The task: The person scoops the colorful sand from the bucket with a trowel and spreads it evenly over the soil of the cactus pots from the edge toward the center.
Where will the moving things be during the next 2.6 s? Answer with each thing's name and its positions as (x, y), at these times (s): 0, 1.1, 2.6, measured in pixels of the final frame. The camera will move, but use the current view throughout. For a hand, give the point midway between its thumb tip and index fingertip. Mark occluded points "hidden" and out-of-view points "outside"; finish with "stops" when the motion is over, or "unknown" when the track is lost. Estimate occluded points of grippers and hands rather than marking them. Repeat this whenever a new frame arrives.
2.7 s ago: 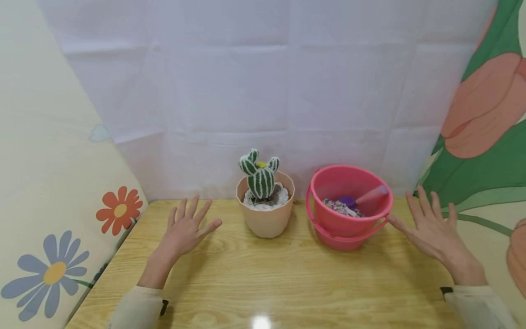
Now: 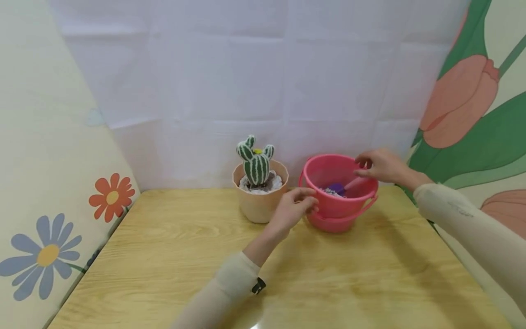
purple trowel with pink handle: (348, 186) (343, 186) (352, 174)
left hand: (298, 194) (294, 178) (294, 178)
right hand: (336, 170) (330, 187) (339, 172)

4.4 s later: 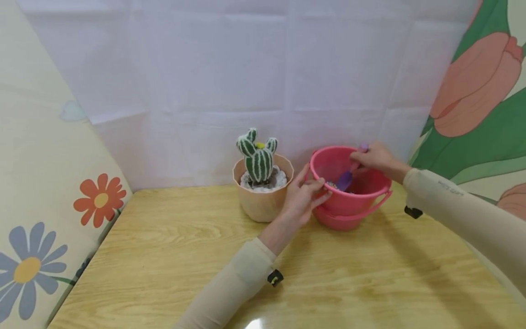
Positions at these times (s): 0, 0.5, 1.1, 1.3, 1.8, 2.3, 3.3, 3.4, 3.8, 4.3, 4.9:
purple trowel with pink handle: (352, 170) (348, 174) (347, 177) (350, 178) (360, 179) (365, 176) (375, 166) (378, 165) (379, 164) (374, 162) (353, 155)
left hand: (298, 170) (298, 170) (298, 170) (297, 171) (297, 170) (297, 171) (298, 171) (297, 171) (293, 177) (257, 180) (216, 165)
right hand: (333, 160) (329, 170) (328, 173) (332, 174) (343, 174) (350, 169) (367, 158) (369, 158) (371, 155) (366, 154) (346, 148)

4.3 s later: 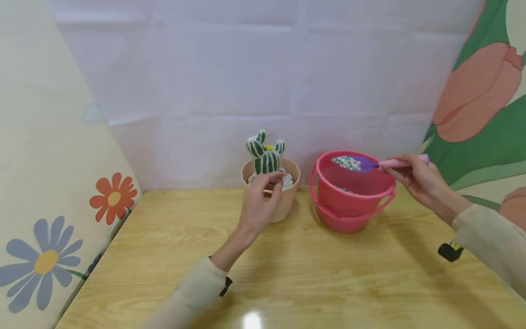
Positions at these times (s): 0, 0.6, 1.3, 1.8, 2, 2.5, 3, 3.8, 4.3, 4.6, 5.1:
purple trowel with pink handle: (379, 164) (359, 156) (332, 154) (321, 158) (319, 157) (312, 157) (309, 157) (316, 157) (335, 156) (349, 158) (368, 160)
left hand: (266, 179) (226, 166) (229, 172) (228, 174) (228, 174) (228, 174) (228, 173) (228, 172) (219, 162) (222, 159) (236, 162)
right hand: (371, 156) (351, 150) (323, 147) (312, 153) (308, 153) (301, 151) (296, 152) (303, 152) (323, 151) (337, 151) (355, 153)

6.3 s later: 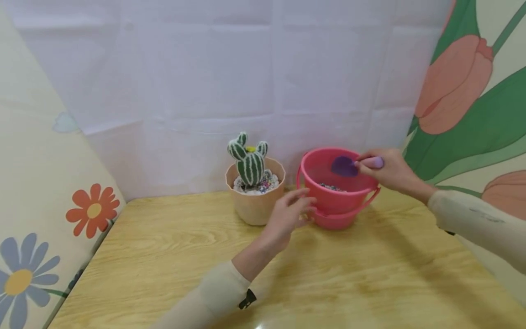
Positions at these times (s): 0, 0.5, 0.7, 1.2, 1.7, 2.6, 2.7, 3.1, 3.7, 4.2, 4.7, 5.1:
purple trowel with pink handle: hidden (352, 165) (351, 163) (354, 169) (349, 170) (349, 175) (349, 175) (348, 176) (351, 174) (349, 174) (350, 166) (359, 163)

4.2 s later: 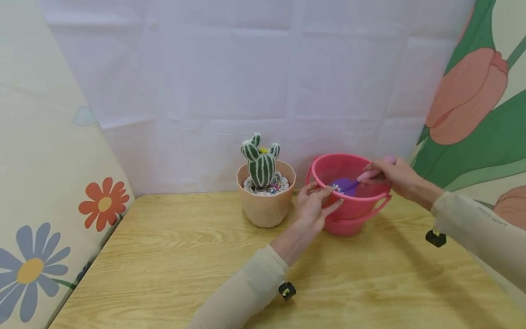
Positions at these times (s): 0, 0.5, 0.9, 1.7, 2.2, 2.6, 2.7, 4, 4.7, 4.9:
purple trowel with pink handle: (361, 179) (362, 172) (371, 169) (374, 165) (372, 165) (365, 166) (364, 166) (321, 169) (307, 173) (302, 175)
left hand: (308, 183) (308, 183) (308, 183) (307, 186) (289, 189) (277, 192) (276, 193) (223, 176) stops
right hand: (346, 169) (352, 163) (362, 161) (366, 158) (363, 159) (356, 159) (355, 159) (313, 161) (295, 164) (291, 165)

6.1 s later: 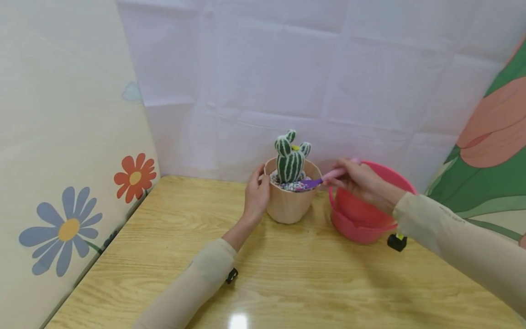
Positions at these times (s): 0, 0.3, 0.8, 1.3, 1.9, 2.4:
purple trowel with pink handle: (322, 179) (326, 179) (332, 178) (338, 173) (336, 171) (323, 171)
right hand: (312, 169) (316, 169) (320, 168) (326, 163) (323, 162) (312, 161)

